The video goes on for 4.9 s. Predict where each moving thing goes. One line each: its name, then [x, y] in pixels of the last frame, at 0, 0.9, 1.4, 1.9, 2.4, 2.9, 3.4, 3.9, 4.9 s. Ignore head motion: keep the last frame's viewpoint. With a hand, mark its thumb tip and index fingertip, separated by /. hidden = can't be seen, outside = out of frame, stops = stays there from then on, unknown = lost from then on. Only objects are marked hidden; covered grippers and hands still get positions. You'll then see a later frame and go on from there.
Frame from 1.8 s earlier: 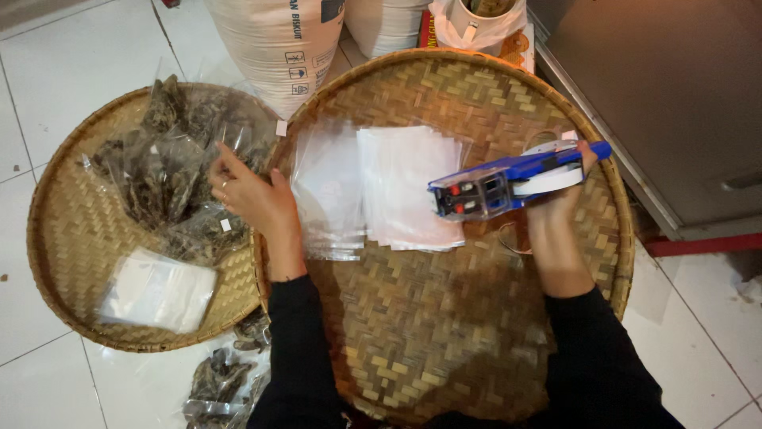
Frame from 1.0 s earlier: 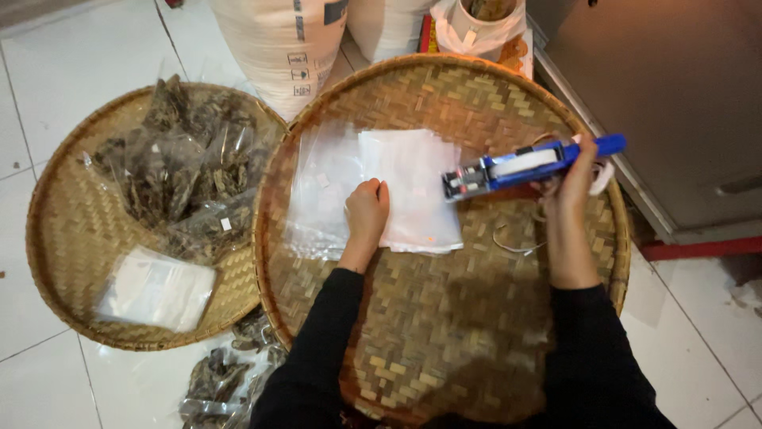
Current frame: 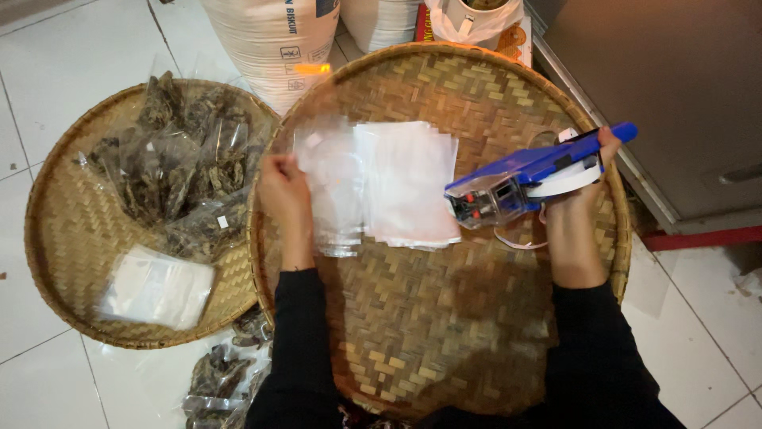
blue price label gun: [530, 179] [537, 164] [541, 156] [517, 184] [522, 165] [540, 160] [535, 158] [506, 182] [530, 171]
clear plastic bag: [319, 149] [330, 181] hidden hidden hidden hidden hidden hidden hidden
clear plastic bag: hidden [416, 188] [414, 186] [312, 177] hidden hidden hidden hidden hidden
clear plastic bag: hidden hidden hidden hidden [413, 189] [413, 185] [412, 185] [309, 165] hidden
clear plastic bag: hidden hidden hidden hidden hidden hidden hidden [411, 185] [330, 174]
left hand: [291, 154]/[289, 160] [406, 190]/[387, 189] [390, 184]/[366, 176] [323, 161]/[289, 142] [411, 204]/[388, 193] [386, 181]/[380, 188] [375, 172]/[372, 173] [330, 153]/[291, 142] [321, 161]/[308, 157]
right hand: [613, 125]/[581, 133] [599, 120]/[579, 135] [619, 124]/[586, 132] [588, 137]/[583, 141] [575, 128]/[550, 143] [615, 128]/[578, 136] [612, 133]/[563, 142] [581, 145]/[550, 159] [600, 137]/[570, 146]

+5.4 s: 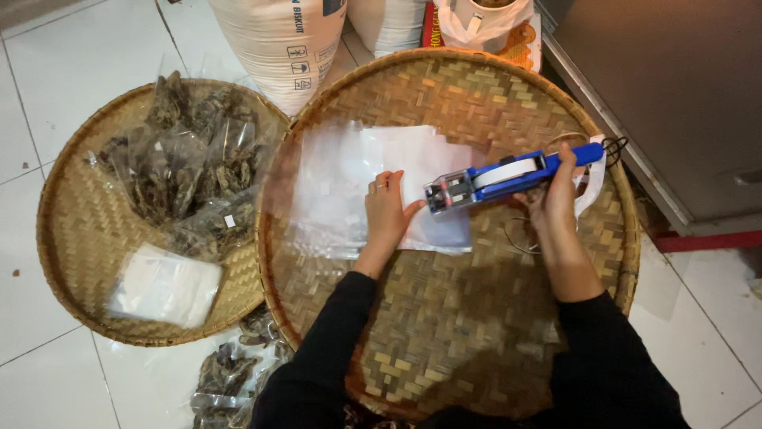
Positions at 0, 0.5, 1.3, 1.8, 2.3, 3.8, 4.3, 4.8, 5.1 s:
blue price label gun: [510, 178] [543, 175] [554, 164] [505, 165] [510, 164] [511, 163] [486, 179] [523, 168] [526, 160]
stack of clear plastic bags: [417, 188] [417, 188] [409, 187] [399, 188] [405, 185] stops
clear plastic bag: hidden hidden hidden hidden hidden hidden [410, 186] [407, 183] [381, 189]
left hand: [422, 202]/[401, 171] [412, 196]/[392, 185] [408, 196]/[385, 170] [394, 197]/[351, 169] [367, 167]/[358, 172] [292, 159]/[288, 161] [398, 190]/[382, 177] [377, 176]/[364, 181] [356, 157]/[350, 159]
right hand: [567, 145]/[533, 155] [608, 142]/[582, 148] [634, 138]/[609, 152] [568, 152]/[539, 165] [575, 154]/[546, 160] [585, 156]/[552, 162] [550, 157]/[522, 170] [596, 148]/[556, 158] [605, 149]/[571, 159]

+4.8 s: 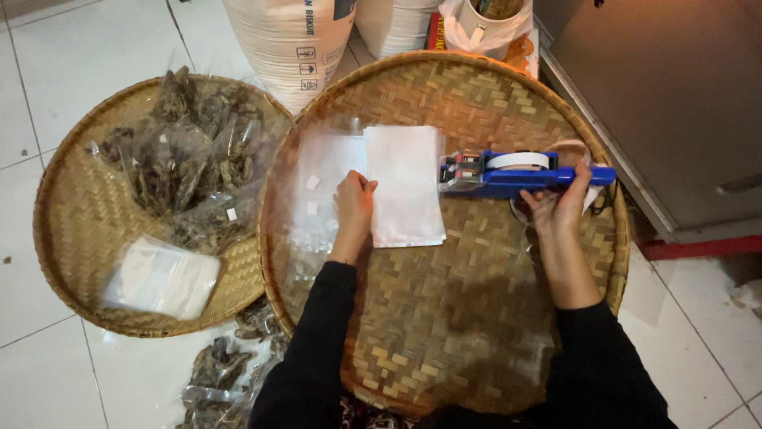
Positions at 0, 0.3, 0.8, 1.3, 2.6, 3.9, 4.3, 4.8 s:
blue price label gun: [518, 175] [521, 168] [500, 187] [511, 184] [520, 184] [514, 185] stops
clear plastic bag: [405, 186] [380, 190] [323, 190] hidden hidden hidden hidden hidden
left hand: [376, 178]/[363, 182] [357, 159]/[350, 160] [386, 177]/[365, 154] [391, 194]/[366, 186] [371, 179]/[363, 188] [353, 177]/[327, 156] [380, 183]/[343, 154] [354, 227]/[363, 184]
right hand: [587, 158]/[550, 167] [596, 160]/[563, 168] [581, 166]/[555, 176] [571, 160]/[533, 171] [580, 160]/[545, 169] [573, 157]/[537, 169] stops

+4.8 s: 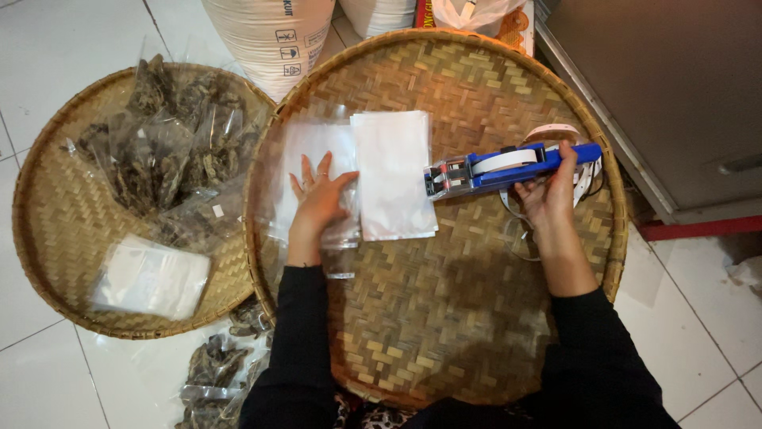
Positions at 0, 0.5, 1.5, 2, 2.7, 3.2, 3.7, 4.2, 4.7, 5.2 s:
clear plastic bag: hidden [394, 174] [398, 173] [304, 171] hidden hidden hidden hidden hidden hidden
left hand: [348, 217]/[355, 172] [356, 158]/[338, 145] [367, 164]/[360, 171] [262, 160]/[232, 156] [393, 174]/[362, 175] [380, 170]/[358, 167] [360, 159]/[342, 156] [365, 161]/[353, 153] [358, 156]/[361, 150] [358, 155]/[362, 161]
right hand: [569, 139]/[534, 152] [571, 141]/[538, 147] [584, 138]/[547, 146] [588, 140]/[562, 158] [570, 130]/[529, 151] [575, 129]/[536, 146] [574, 133]/[532, 152] [566, 137]/[524, 151] stops

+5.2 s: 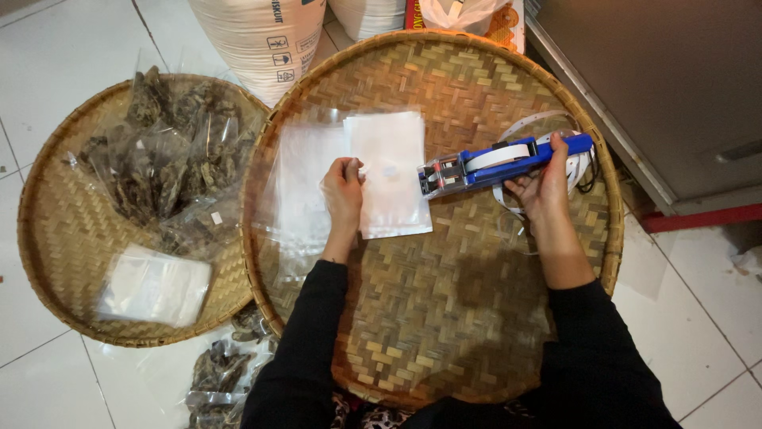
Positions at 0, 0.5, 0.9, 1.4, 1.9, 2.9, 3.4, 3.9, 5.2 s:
blue price label gun: [500, 164] [501, 162] [496, 158] [495, 161] [499, 162] [487, 142] [467, 157] [508, 157] [519, 154]
clear plastic bag: [389, 173] [325, 140] [315, 150] [311, 167] [316, 170] hidden hidden hidden hidden
clear plastic bag: hidden hidden hidden hidden [394, 175] [388, 171] [316, 177] hidden hidden
left hand: [354, 157]/[359, 163] [307, 148]/[313, 155] [304, 147]/[309, 152] [292, 145]/[247, 137] [383, 171]/[353, 166] [360, 146]/[353, 147] [381, 168]/[351, 164] [381, 164]/[366, 173] [397, 176]/[374, 172]
right hand: [559, 130]/[520, 147] [561, 127]/[537, 148] [517, 162]/[524, 127] [523, 175]/[512, 154] [523, 171]/[521, 156] [512, 155]/[513, 137] [489, 170]/[490, 151] [527, 179]/[524, 157] [546, 173]/[537, 146]

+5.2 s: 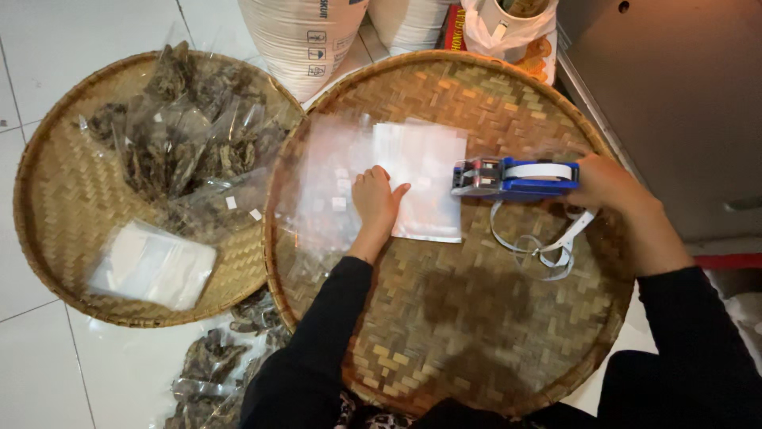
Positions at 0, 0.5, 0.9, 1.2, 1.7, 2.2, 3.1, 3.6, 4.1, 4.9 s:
blue price label gun: [530, 179] [537, 179] [492, 172] [516, 192] [530, 203] [536, 192] [519, 185] [517, 185] [523, 183] [507, 195]
clear plastic bag: [421, 182] [415, 177] [340, 171] [343, 171] hidden hidden hidden hidden hidden hidden
clear plastic bag: hidden hidden hidden hidden hidden hidden [421, 186] [416, 186] [382, 159] [323, 168]
left hand: [409, 185]/[387, 178] [381, 163]/[382, 166] [399, 171]/[373, 148] [416, 200]/[390, 175] [395, 191]/[373, 176] [397, 180]/[376, 153] [430, 244]/[409, 174] [421, 208]/[409, 176] [358, 149]/[357, 159] [352, 170]/[295, 133]
right hand: [554, 201]/[548, 173] [558, 207]/[567, 190] [518, 195]/[519, 178] [544, 219]/[551, 199] [556, 236]/[559, 220] [556, 222]/[559, 202] [539, 212]/[547, 195] [533, 217]/[543, 199] [532, 212]/[548, 199] [528, 220]/[533, 201]

